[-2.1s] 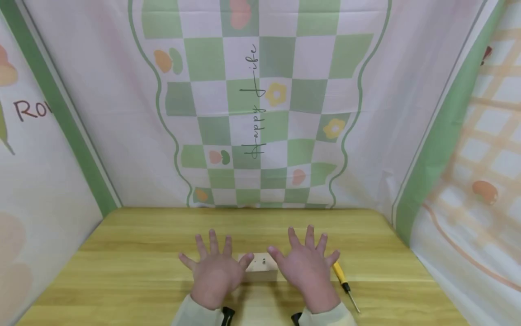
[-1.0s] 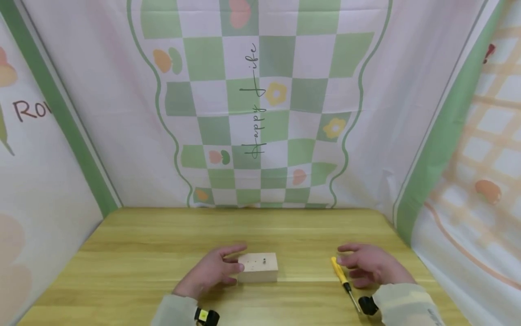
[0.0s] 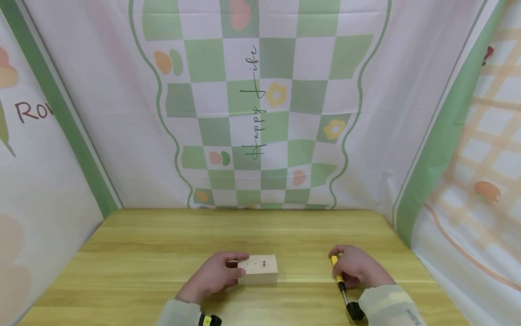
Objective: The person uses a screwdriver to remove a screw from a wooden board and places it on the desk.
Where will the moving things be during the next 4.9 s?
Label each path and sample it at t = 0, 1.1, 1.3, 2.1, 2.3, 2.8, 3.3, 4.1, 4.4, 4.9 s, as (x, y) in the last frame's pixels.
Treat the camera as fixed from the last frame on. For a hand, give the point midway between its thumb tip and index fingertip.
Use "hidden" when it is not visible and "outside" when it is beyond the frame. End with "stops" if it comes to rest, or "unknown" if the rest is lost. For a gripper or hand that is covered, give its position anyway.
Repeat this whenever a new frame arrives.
yellow-handled screwdriver: (339, 280) (298, 225) (290, 224) (270, 238) (269, 239) (265, 243) stops
right hand: (343, 266) (318, 209) (309, 209) (283, 224) (281, 224) (269, 228) (272, 225) (272, 227) (269, 228) (268, 232)

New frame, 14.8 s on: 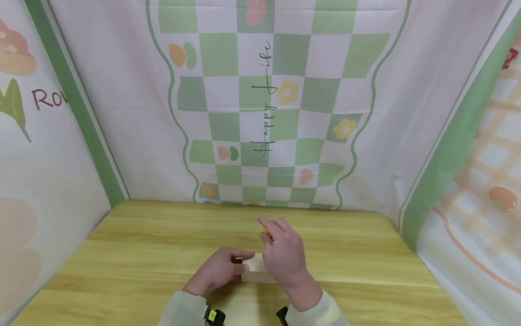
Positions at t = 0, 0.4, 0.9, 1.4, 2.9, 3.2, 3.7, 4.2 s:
yellow-handled screwdriver: (269, 235) (268, 240) (270, 229) (265, 243) (268, 242) (269, 240) (264, 246) (270, 240)

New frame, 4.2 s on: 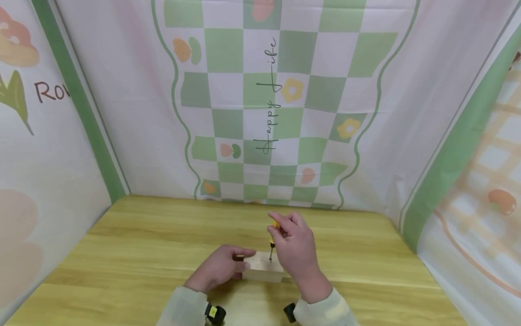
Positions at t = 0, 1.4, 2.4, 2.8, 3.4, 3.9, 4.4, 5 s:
right hand: (278, 221) (272, 226) (276, 222) (271, 226) (275, 223) (276, 225) (269, 228) (279, 222)

